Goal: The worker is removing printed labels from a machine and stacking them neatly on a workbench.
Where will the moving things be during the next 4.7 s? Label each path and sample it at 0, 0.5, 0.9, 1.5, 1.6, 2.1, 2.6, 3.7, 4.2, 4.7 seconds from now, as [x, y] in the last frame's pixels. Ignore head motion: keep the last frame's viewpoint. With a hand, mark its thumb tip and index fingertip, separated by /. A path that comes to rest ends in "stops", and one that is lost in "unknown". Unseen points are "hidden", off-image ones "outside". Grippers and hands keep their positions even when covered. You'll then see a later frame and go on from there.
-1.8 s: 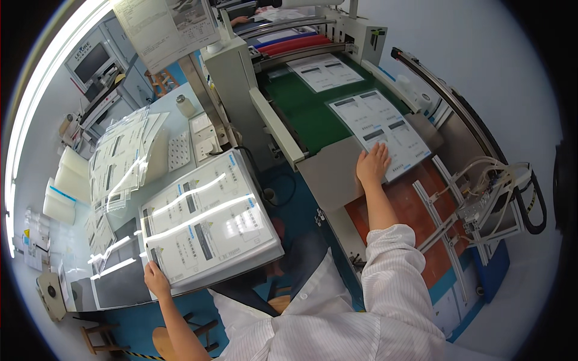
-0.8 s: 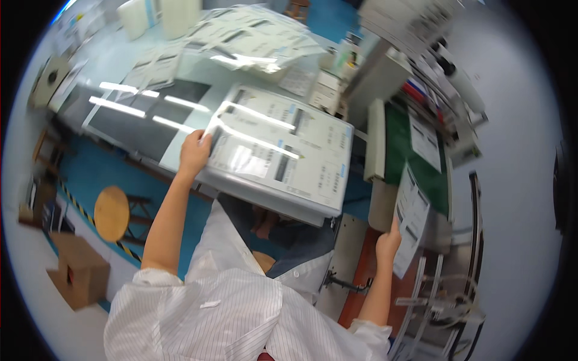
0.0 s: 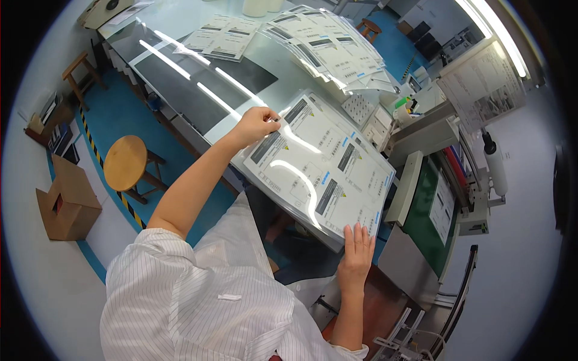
glossy printed label sheet: [443, 208] [443, 208] [443, 208] [443, 208] [443, 208] [443, 208] [443, 208] [434, 258] [423, 263] [412, 267]
left hand: [278, 125]/[278, 122] [284, 122]/[281, 111] [278, 120]/[272, 109] [269, 133]/[263, 124] [266, 129]/[260, 122] [259, 127]/[256, 114] [258, 126]/[254, 116] [259, 129]/[254, 125] [267, 133]/[260, 126] [273, 133]/[267, 128]
right hand: [353, 248]/[349, 228] [349, 249]/[353, 225] [341, 246]/[356, 225] [348, 239]/[370, 230] [350, 240]/[369, 231] [391, 256]/[404, 258] [408, 247]/[417, 252] [410, 275]/[412, 273] [398, 264]/[400, 261] [413, 267]/[416, 266]

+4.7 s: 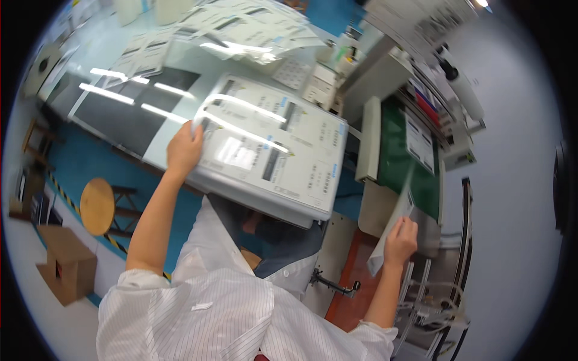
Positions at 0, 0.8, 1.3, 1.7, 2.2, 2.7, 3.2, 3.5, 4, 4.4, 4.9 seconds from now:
glossy printed label sheet: [396, 219] [261, 149] [265, 144] [264, 146] [266, 147] [266, 143] [266, 143] [266, 143] [266, 143] hidden hidden
glossy printed label sheet: [420, 143] [420, 143] [420, 143] [420, 143] [420, 143] [420, 143] [420, 143] [417, 215] [403, 142] [266, 152] [266, 145]
left hand: [200, 127]/[195, 124] [210, 110]/[212, 112] [217, 108]/[213, 103] [209, 108]/[202, 101] [184, 147]/[184, 142] [174, 142]/[177, 136] [173, 145]/[170, 135] [177, 141]/[174, 131] [184, 146]/[181, 135] [181, 134]/[194, 135] [187, 141]/[188, 132]
right hand: [397, 219]/[401, 216] [320, 219]/[309, 212] [310, 213]/[304, 199] [307, 213]/[302, 200] [326, 204]/[333, 196] [318, 207]/[335, 194] [373, 226]/[390, 217] [394, 247]/[402, 241] [380, 233]/[383, 219] [324, 229]/[316, 218] [322, 217]/[319, 201]

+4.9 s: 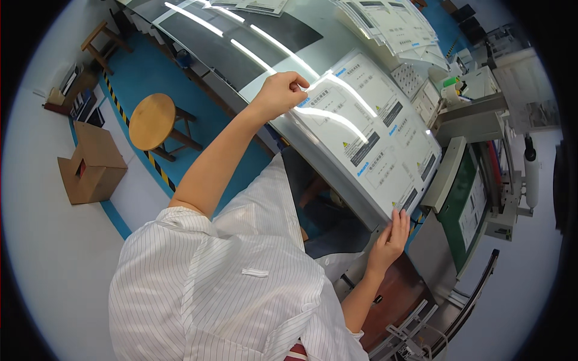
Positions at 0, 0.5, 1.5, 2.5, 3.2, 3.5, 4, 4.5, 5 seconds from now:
glossy printed label sheet: [368, 135] [390, 145] [389, 151] [380, 140] [343, 28] [410, 102] [380, 152] [379, 152] [326, 138]
glossy printed label sheet: [473, 209] [473, 209] [473, 209] [450, 258] [435, 247] [429, 253] [429, 253] [468, 228] [385, 144]
left hand: [303, 96]/[305, 88] [298, 91]/[298, 84] [294, 87]/[296, 80] [317, 105]/[308, 93] outside outside/[428, 2] [418, 124]/[418, 122] [427, 138]/[431, 138] [357, 45]/[371, 82]
right hand: [392, 225]/[397, 211] [380, 229]/[403, 223] [393, 227]/[394, 223] [426, 277]/[430, 271] [420, 262]/[421, 258] [404, 268]/[413, 262] [399, 275]/[410, 267] [444, 294]/[450, 287] [408, 239]/[410, 227]

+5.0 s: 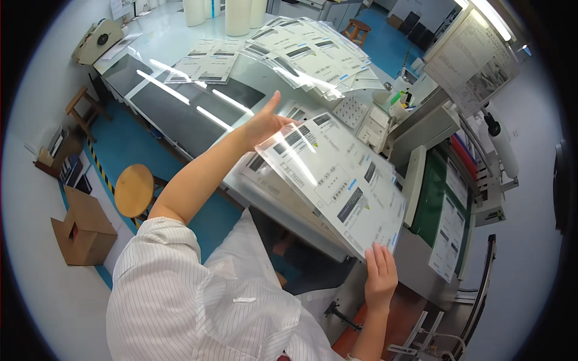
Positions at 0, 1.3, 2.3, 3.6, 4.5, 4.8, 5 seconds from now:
glossy printed label sheet: [336, 180] [320, 175] [320, 175] hidden hidden hidden hidden
glossy printed label sheet: [448, 239] [448, 239] [438, 213] [325, 170] [321, 175] stops
glossy printed label sheet: [457, 183] [457, 183] [457, 183] [457, 183] [457, 183] [457, 183] [459, 276]
left hand: [287, 99]/[307, 128] [254, 146]/[255, 139] [253, 141]/[255, 138] [265, 150]/[258, 133] [259, 190]/[276, 170] [262, 160]/[265, 146] [258, 147]/[252, 128]
right hand: [374, 262]/[372, 251] [403, 210]/[407, 207] [417, 274]/[423, 260] [367, 244]/[358, 231] [366, 251]/[365, 234] [408, 272]/[421, 263] [408, 287]/[424, 279]

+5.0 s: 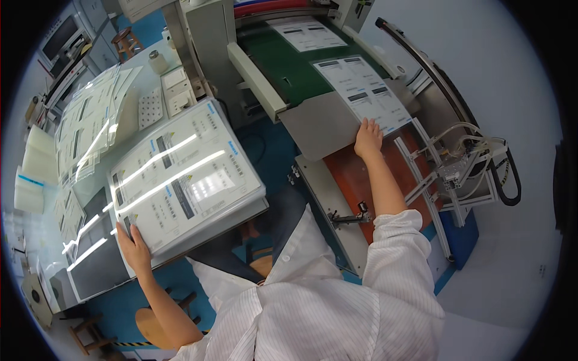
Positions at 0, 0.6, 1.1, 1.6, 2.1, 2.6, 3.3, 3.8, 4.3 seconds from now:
glossy printed label sheet: [363, 93] [296, 72] [165, 213] [162, 198] [174, 190] [182, 176] stops
glossy printed label sheet: [308, 34] [308, 34] [308, 34] [308, 34] [308, 34] [308, 34] [308, 34] [353, 107] [316, 114]
left hand: [131, 228]/[118, 223] [137, 226]/[122, 224] [108, 243]/[131, 235] [130, 237]/[129, 242] [124, 239]/[125, 237] [124, 234]/[124, 227] [123, 237]/[127, 237] [123, 238]/[127, 239] [129, 231]/[126, 232]
right hand: [362, 139]/[366, 117] [350, 125]/[337, 109] [270, 198]/[253, 199] [255, 191]/[233, 189] [259, 181]/[249, 161] [260, 170]/[259, 156] [346, 116]/[356, 103] [330, 148]/[343, 130] [324, 154]/[308, 133]

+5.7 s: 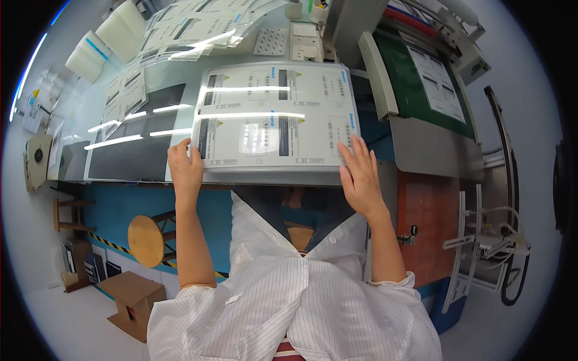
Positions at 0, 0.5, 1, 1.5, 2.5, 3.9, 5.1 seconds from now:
glossy printed label sheet: [437, 83] [437, 83] [437, 83] [467, 134] [394, 115] [272, 114] [277, 118]
left hand: [194, 145]/[189, 138] [200, 130]/[193, 126] [192, 136]/[184, 129] [190, 137]/[181, 132] [186, 132]/[188, 126] [195, 159]/[188, 172] [197, 133]/[186, 129]
right hand: [348, 166]/[344, 144] [366, 154]/[359, 145] [424, 145]/[436, 142] [433, 145]/[444, 142] [417, 167]/[415, 144] [345, 171]/[335, 154] [409, 151]/[423, 143]

